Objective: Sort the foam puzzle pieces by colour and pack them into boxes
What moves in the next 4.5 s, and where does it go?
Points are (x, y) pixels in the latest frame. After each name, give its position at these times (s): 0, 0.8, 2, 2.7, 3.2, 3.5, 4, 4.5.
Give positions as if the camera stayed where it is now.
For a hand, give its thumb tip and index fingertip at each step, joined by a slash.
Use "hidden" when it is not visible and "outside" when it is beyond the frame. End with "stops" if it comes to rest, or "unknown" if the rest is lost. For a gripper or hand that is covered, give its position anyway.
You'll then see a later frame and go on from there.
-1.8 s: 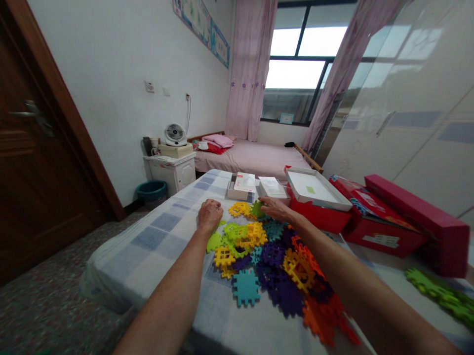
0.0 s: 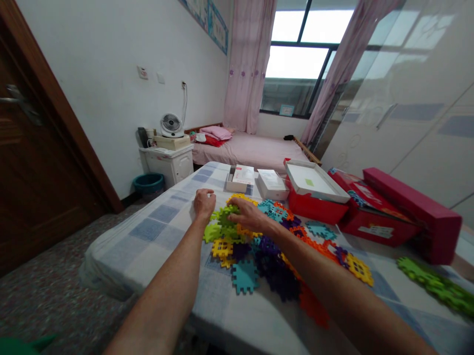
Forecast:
bunch of green puzzle pieces: (229, 221) (453, 271) hidden hidden hidden hidden hidden hidden
bunch of lime green puzzle pieces: hidden (232, 233) (232, 233) (235, 227) (234, 228) (235, 228) (234, 227) (234, 223)
left hand: (211, 195)/(213, 192) (212, 196)/(213, 197) (208, 194)/(211, 191) (207, 194)/(211, 191) (207, 194)/(211, 190) (205, 193)/(209, 189) (199, 192)/(203, 187) (198, 192)/(202, 187)
right hand: (229, 216)/(226, 207) (461, 263)/(467, 259) (258, 243)/(242, 231) (246, 217)/(244, 221) (236, 231)/(233, 221) (241, 227)/(238, 224) (239, 231)/(238, 222) (236, 225)/(237, 217)

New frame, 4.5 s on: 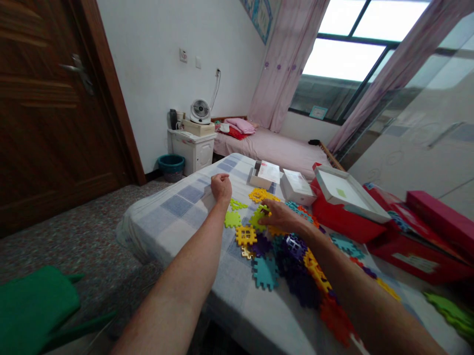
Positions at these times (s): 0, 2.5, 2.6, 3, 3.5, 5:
bunch of lime green puzzle pieces: (259, 217) outside outside stops
left hand: (224, 180)/(228, 176) (228, 185)/(228, 184) (230, 185)/(231, 184) (236, 186)/(240, 186) stops
right hand: (259, 220)/(260, 212) outside outside (397, 279)/(388, 264) (279, 249)/(279, 231) (253, 210)/(259, 201)

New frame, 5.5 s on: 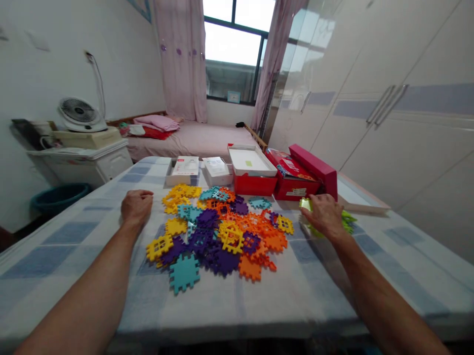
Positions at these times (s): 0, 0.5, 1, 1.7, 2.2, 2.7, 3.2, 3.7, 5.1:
yellow window puzzle piece: (284, 225) (284, 225) (284, 225) (284, 223) (288, 214) (215, 231) hidden hidden hidden
bunch of yellow lattice puzzle pieces: (230, 236) (225, 236) (221, 231) (210, 232) (210, 232) (210, 233) (218, 237) (233, 214) (250, 204)
right hand: (301, 206)/(307, 197) (229, 245)/(224, 234) (222, 231)/(216, 226) (281, 225)/(278, 213) (282, 219)/(281, 210) (211, 249)/(210, 224) (216, 242)/(216, 225) (224, 219)/(227, 215) (248, 205)/(253, 201)

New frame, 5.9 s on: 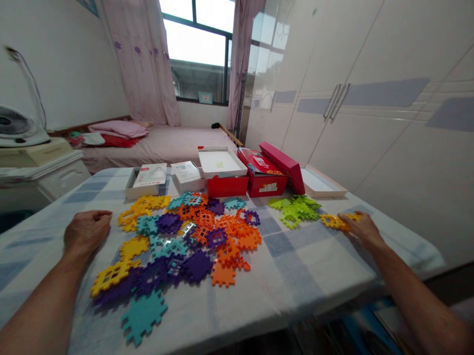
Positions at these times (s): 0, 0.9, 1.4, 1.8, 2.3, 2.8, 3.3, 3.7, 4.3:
bunch of yellow puzzle pieces: (144, 209) (144, 209) (144, 209) (140, 209) (137, 207) (145, 194) (155, 212) (136, 227) (135, 211)
left hand: (108, 217)/(111, 217) (106, 217)/(112, 215) (112, 215)/(121, 212) (122, 212)/(131, 207) (125, 215)/(132, 203) (116, 208)/(124, 201) (128, 217)/(135, 217) (118, 214)/(126, 216) (112, 204)/(126, 206)

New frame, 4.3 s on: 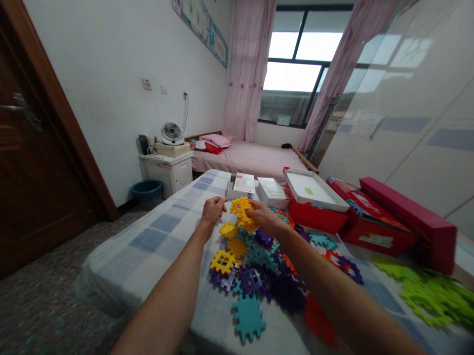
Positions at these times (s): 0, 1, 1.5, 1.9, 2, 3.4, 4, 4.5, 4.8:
bunch of yellow puzzle pieces: (243, 212) outside outside stops
right hand: (244, 215)/(238, 210) outside outside unknown

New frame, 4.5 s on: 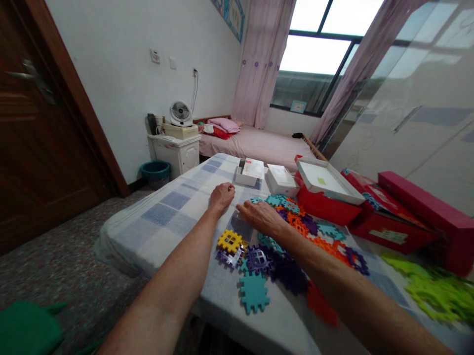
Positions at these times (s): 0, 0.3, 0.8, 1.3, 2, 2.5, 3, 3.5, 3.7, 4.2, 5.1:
small stack of yellow puzzle pieces: (240, 218) (237, 217) (235, 219) (298, 217) outside hidden hidden hidden hidden hidden hidden
yellow window puzzle piece: (230, 241) (230, 241) (236, 223) hidden hidden hidden hidden hidden hidden hidden hidden
yellow lattice puzzle piece: hidden hidden hidden (243, 246) (243, 246) (243, 246) (243, 246) (243, 246) (249, 234) (334, 223) hidden
right hand: (246, 213)/(242, 212) (234, 229)/(231, 227) (241, 221)/(229, 216) (311, 228)/(300, 209) outside (382, 270)/(375, 247) (261, 282)/(247, 261) (245, 256)/(239, 234) (251, 247)/(248, 226) (342, 232)/(339, 220) (388, 252)/(376, 244)

